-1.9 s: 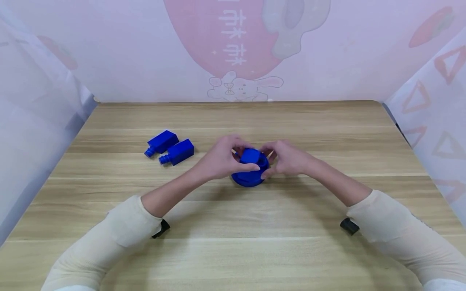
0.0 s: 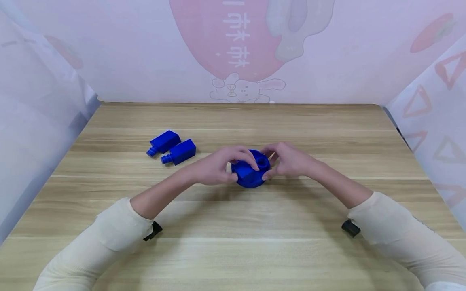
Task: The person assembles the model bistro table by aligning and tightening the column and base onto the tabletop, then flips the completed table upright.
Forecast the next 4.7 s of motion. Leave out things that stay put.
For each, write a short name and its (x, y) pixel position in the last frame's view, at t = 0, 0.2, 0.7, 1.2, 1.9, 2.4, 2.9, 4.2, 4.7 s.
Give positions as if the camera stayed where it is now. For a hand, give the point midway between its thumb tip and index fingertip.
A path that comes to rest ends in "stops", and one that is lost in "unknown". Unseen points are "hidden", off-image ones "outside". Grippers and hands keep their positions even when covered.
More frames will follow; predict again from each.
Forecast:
blue square leg with threaded tip: (246, 173) (244, 172) (244, 167) (244, 165) (250, 163) (251, 162) (253, 172) (247, 174) (247, 174)
left hand: (238, 173) (243, 173) (240, 164) (240, 162) (242, 160) (244, 160) (247, 170) (241, 174) (240, 174)

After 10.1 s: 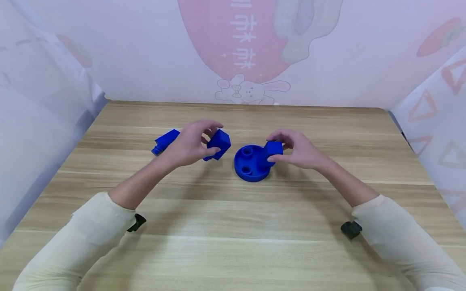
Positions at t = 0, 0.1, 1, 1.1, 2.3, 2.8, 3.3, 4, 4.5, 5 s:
blue square leg with threaded tip: (218, 145) (221, 145) (247, 149) (249, 149) (257, 159) (257, 158) (259, 159) stops
left hand: (212, 139) (215, 139) (238, 145) (240, 145) (251, 155) (250, 156) (250, 152) (253, 156) stops

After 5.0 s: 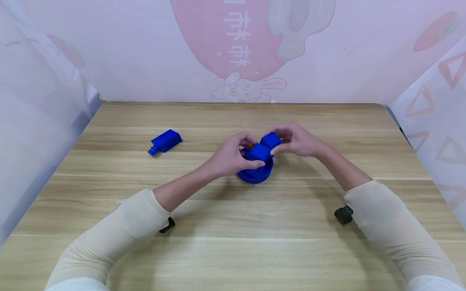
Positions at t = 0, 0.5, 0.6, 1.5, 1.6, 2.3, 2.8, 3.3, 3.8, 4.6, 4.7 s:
blue square leg with threaded tip: (259, 158) (260, 164) (260, 164) (260, 165) (254, 167) (250, 165) (249, 161) (249, 159) (255, 158) (260, 166) (260, 166)
left hand: (252, 154) (255, 161) (255, 163) (252, 165) (250, 167) (247, 163) (243, 158) (243, 157) (245, 152) (255, 164) (255, 166)

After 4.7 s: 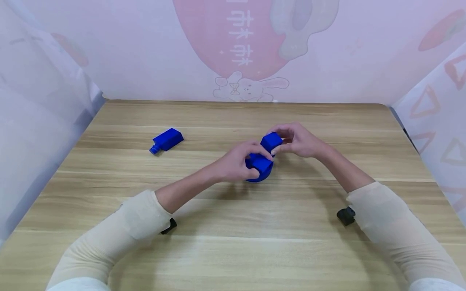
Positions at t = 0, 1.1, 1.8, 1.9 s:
left hand: (256, 165) (249, 168) stops

